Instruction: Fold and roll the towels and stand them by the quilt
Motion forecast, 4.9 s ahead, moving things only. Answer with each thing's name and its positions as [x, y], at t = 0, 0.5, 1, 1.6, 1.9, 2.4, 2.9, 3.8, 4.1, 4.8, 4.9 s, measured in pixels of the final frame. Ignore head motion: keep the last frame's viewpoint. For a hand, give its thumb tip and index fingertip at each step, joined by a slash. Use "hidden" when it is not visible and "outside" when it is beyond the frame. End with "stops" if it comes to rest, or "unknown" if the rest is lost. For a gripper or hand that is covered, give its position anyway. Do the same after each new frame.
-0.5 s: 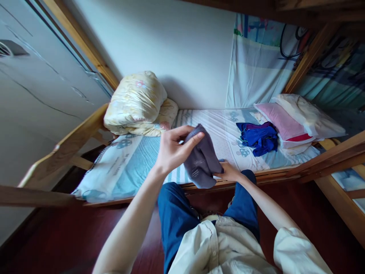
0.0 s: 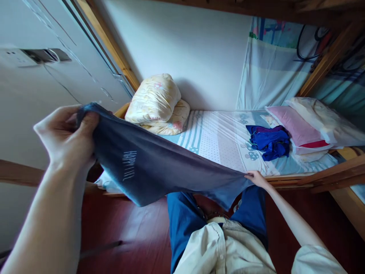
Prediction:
grey-blue towel with white lettering: [168, 167] [199, 160] [203, 157] [203, 136] [208, 148] [210, 154] [209, 159] [204, 157] [205, 158] stops
right hand: [243, 174]/[246, 177] [268, 152]/[271, 158] [252, 142]/[255, 142] [245, 143]/[243, 143] [244, 156]/[241, 157] [245, 167]/[242, 168] unknown

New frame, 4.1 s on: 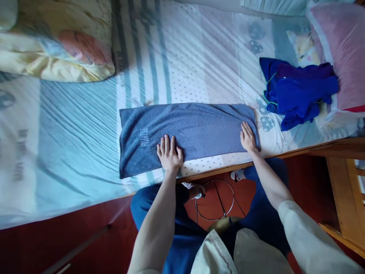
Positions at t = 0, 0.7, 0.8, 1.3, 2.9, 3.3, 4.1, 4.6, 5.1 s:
grey-blue towel with white lettering: [190, 133] [196, 130] [194, 131] [197, 132] [187, 134] [184, 134] stops
left hand: [178, 147]/[173, 135] [179, 147]/[173, 135] [178, 147]/[173, 135] [137, 144]/[127, 131] [194, 139]/[192, 127] stops
right hand: [240, 131]/[238, 123] [199, 138]/[201, 127] stops

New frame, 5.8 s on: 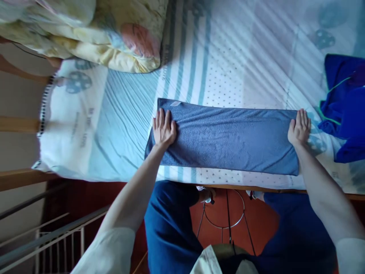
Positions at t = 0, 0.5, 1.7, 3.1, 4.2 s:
grey-blue towel with white lettering: [226, 138] [224, 138] [223, 142] [253, 213] hidden
left hand: [177, 122]/[171, 111] [165, 131]/[163, 119] [223, 125]/[228, 117] [250, 133]/[239, 126] unknown
right hand: [293, 120]/[298, 111] [293, 127]/[299, 117] [224, 173]/[223, 171] [305, 248]/[288, 232] unknown

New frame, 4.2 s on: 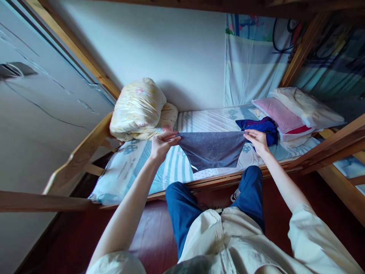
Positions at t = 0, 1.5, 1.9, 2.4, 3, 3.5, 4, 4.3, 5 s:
grey-blue towel with white lettering: [212, 149] [206, 137] [205, 134] [209, 155] [211, 157] stops
left hand: [181, 137]/[178, 133] [184, 128]/[181, 129] [185, 144]/[183, 144] [194, 173]/[193, 172] stops
right hand: [242, 135]/[243, 131] [224, 126]/[226, 123] [227, 141]/[226, 138] [226, 166]/[228, 166] [229, 168]/[231, 167] [228, 167]/[231, 166] [222, 155]/[225, 154] [221, 147]/[222, 147] [222, 141]/[220, 141]

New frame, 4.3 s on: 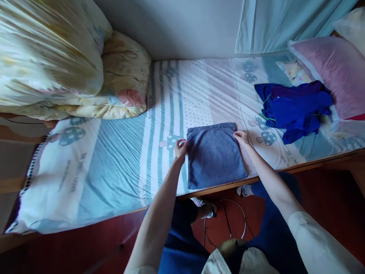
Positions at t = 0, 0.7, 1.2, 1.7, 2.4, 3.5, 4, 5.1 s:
left hand: [188, 139]/[185, 140] [187, 129]/[186, 127] [200, 136]/[196, 127] [204, 139]/[201, 131] [193, 180]/[190, 172] [203, 154]/[198, 144] [197, 135]/[190, 127] [190, 184]/[190, 179]
right hand: [232, 134]/[233, 134] [233, 124]/[230, 122] [221, 135]/[220, 126] [222, 142]/[223, 132] [241, 166]/[241, 160] [225, 156]/[226, 146] [226, 129]/[229, 121] [245, 170]/[245, 166]

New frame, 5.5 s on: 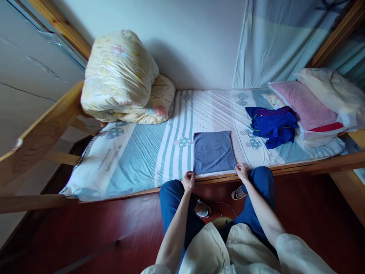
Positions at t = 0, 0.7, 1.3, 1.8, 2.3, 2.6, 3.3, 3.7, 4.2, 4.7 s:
grey-blue towel with white lettering: [214, 152] [214, 155] [213, 152] [212, 155] [212, 155] [212, 155] [212, 154] [212, 154] [212, 160] [212, 157]
left hand: [193, 172]/[193, 172] [194, 177]/[194, 176] [194, 167]/[193, 169] [192, 169]/[192, 170] [193, 168]/[192, 170] [193, 169]/[192, 167] [198, 173]/[201, 167] [198, 170]/[201, 170] [196, 179]/[200, 176] [193, 175]/[195, 170]
right hand: [235, 165]/[236, 165] [235, 170]/[235, 169] [232, 161]/[234, 161] [233, 162]/[233, 163] [232, 163]/[232, 162] [232, 162]/[234, 160] [230, 169]/[227, 163] [229, 166]/[226, 165] [232, 174]/[229, 172] [233, 167]/[233, 165]

